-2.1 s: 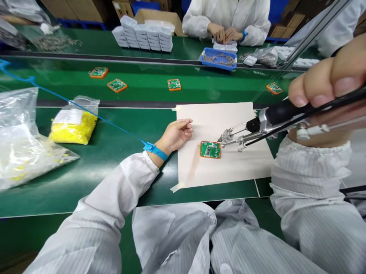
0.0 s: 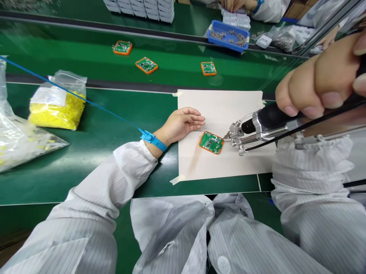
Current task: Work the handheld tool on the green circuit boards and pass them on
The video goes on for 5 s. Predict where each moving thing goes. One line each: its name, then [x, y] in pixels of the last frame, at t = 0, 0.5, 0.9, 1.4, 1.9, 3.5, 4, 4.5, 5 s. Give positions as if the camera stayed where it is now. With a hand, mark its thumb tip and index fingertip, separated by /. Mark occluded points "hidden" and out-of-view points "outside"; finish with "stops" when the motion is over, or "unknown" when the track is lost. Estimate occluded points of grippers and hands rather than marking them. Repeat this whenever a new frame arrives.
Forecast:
black handheld electric screwdriver: hidden [287, 106] [288, 101] [287, 101] [283, 104] hidden [277, 127] [312, 106] [300, 105]
green circuit board in orange case: [212, 142] [212, 142] [212, 142] [212, 142] [212, 142] [213, 141] [211, 140] [217, 141] [224, 147]
left hand: [194, 122]/[197, 114] [194, 124]/[197, 114] [196, 121]/[198, 114] [200, 117]/[200, 115] [201, 119]/[203, 119] [212, 143]/[209, 140] [211, 141]/[210, 141] [218, 151]/[213, 133] [220, 151]/[214, 139]

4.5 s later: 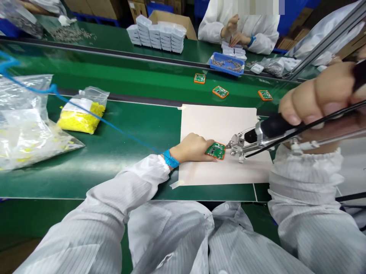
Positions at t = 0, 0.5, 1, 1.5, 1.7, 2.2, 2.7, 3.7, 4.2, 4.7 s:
black handheld electric screwdriver: [283, 122] [273, 121] [266, 115] [294, 94] outside hidden hidden hidden outside [302, 96]
green circuit board in orange case: [216, 151] [223, 156] [222, 156] [221, 158] [220, 133] hidden hidden hidden hidden hidden
green circuit board in orange case: [265, 95] [265, 95] [265, 95] [265, 95] [265, 95] [265, 95] [265, 95] [253, 99] [211, 150] [214, 149]
left hand: [217, 160]/[213, 144] [219, 160]/[214, 149] [221, 161]/[211, 152] [217, 165]/[210, 151] [215, 139]/[210, 126] [342, 37]/[319, 48] [357, 116]/outside [254, 111]/[250, 102] [211, 159]/[213, 148] [212, 155]/[214, 146]
right hand: outside/[340, 99] [310, 104]/[326, 92] [280, 112]/[288, 87] [285, 109]/[297, 84] unknown

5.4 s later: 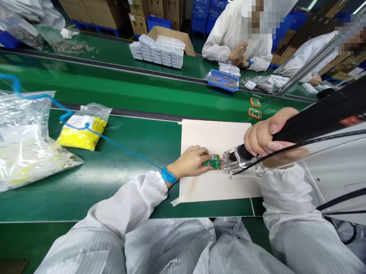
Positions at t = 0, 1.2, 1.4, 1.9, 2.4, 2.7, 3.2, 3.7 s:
black handheld electric screwdriver: [274, 139] [272, 133] [270, 134] [268, 134] [278, 133] [298, 136] [272, 131] [271, 134]
right hand: [271, 146]/[278, 136] [276, 136]/[282, 120] [271, 134]/[280, 118] [275, 134]/[280, 125] [260, 144]/[268, 133] [320, 127]/[331, 110] [277, 134]/[284, 125] [277, 135]/[284, 121]

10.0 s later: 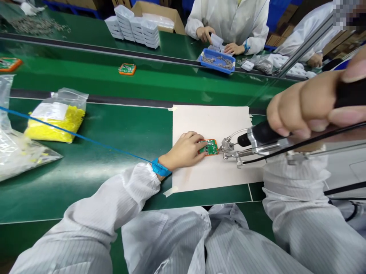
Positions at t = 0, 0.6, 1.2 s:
black handheld electric screwdriver: [286, 124] [264, 129] [260, 131]

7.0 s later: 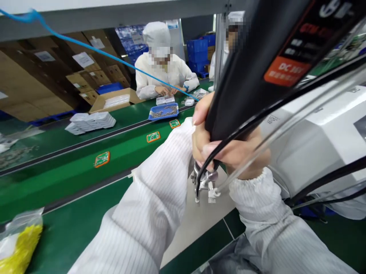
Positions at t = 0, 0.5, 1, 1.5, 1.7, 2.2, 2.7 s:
black handheld electric screwdriver: [240, 99] [169, 157] [156, 158] [154, 155] [159, 161] [153, 174] [152, 173]
green circuit board in orange case: [102, 159] [32, 174] [64, 170] [154, 207] [157, 205] [161, 201] [163, 200]
right hand: [200, 150]/[205, 146] [174, 148]/[172, 127] [162, 149]/[152, 137] [152, 160]/[150, 144] [153, 154]/[152, 134] [155, 171]/[148, 159] [154, 170]/[150, 160]

